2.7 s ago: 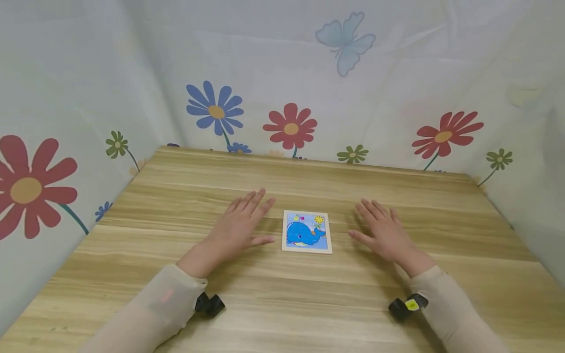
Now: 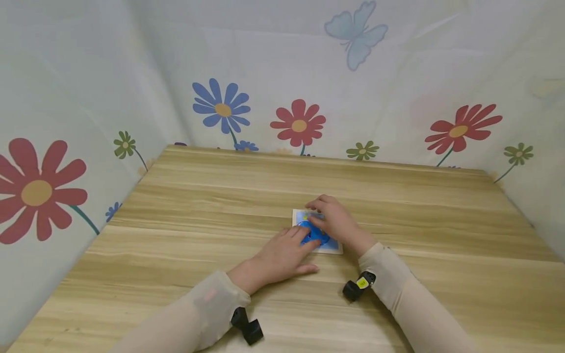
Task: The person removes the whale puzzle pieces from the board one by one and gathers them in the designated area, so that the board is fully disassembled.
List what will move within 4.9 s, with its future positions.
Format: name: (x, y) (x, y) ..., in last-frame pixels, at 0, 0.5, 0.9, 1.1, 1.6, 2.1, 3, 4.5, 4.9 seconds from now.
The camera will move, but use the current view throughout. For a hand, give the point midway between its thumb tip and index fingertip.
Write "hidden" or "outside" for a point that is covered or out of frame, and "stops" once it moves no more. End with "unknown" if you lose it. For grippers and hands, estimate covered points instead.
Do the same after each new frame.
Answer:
light blue corner puzzle piece: (302, 217) (302, 217) (301, 217) (301, 217) (301, 218) (302, 218) (301, 217) (316, 208) (329, 208)
right hand: (300, 212) (299, 215) (299, 216) (300, 217) (300, 216) (300, 216) (300, 216) (313, 201) (325, 200)

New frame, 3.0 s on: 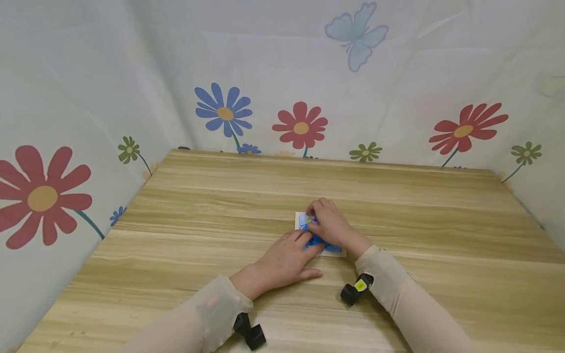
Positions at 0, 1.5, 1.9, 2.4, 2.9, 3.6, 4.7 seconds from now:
light blue corner puzzle piece: (304, 220) (319, 210) (331, 210) (344, 214) (350, 218) stops
right hand: (302, 219) (315, 203) (328, 202) (340, 207) (346, 211) (345, 214) (333, 203)

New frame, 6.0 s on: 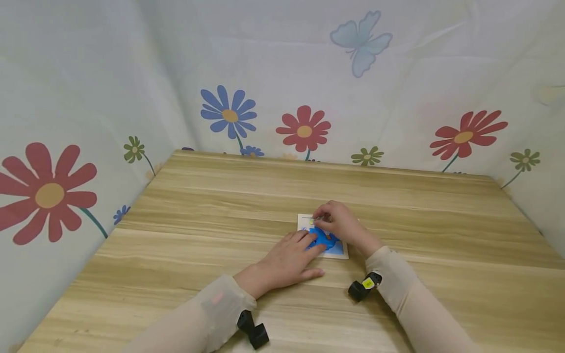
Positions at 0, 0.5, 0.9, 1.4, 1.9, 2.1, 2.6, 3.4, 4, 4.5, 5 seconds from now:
puzzle piece with pink spot: (318, 221) (317, 221) (317, 221) (317, 222) (318, 220) (319, 220) (320, 220) (323, 213) (337, 210) (350, 210) (361, 213)
right hand: (307, 220) (306, 222) (309, 221) (310, 221) (310, 220) (310, 217) (311, 216) (315, 207) (328, 203) (340, 204) (350, 206)

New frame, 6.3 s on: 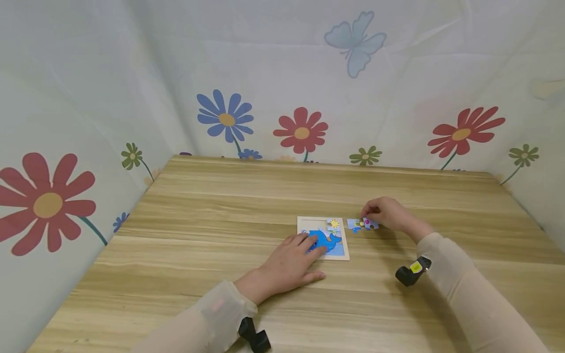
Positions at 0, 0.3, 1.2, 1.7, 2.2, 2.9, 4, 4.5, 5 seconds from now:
puzzle piece with yellow sun: (335, 225) (335, 225) (335, 225) (335, 225) (335, 225) (334, 225) (335, 223) (341, 218) (351, 212)
right hand: (357, 216) (357, 217) (358, 215) (354, 208) (340, 212) (330, 220) (331, 217) (338, 211) (347, 206)

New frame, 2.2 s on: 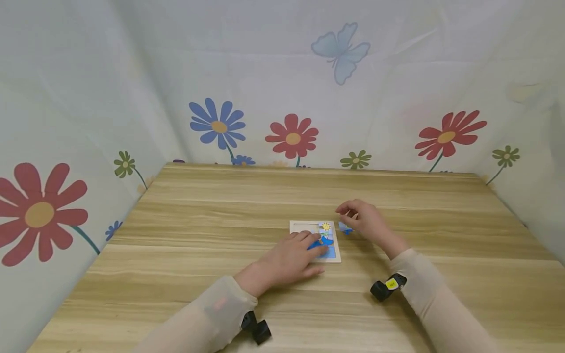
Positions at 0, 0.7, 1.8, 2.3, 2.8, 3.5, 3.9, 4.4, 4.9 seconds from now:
puzzle piece with yellow sun: (326, 227) (325, 228) (326, 225) (332, 220) (342, 214) (358, 212) (368, 213) (374, 217) (378, 223)
right hand: (332, 214) (322, 223) (323, 219) (329, 213) (338, 208) (355, 205) (362, 206) (369, 210) (372, 215)

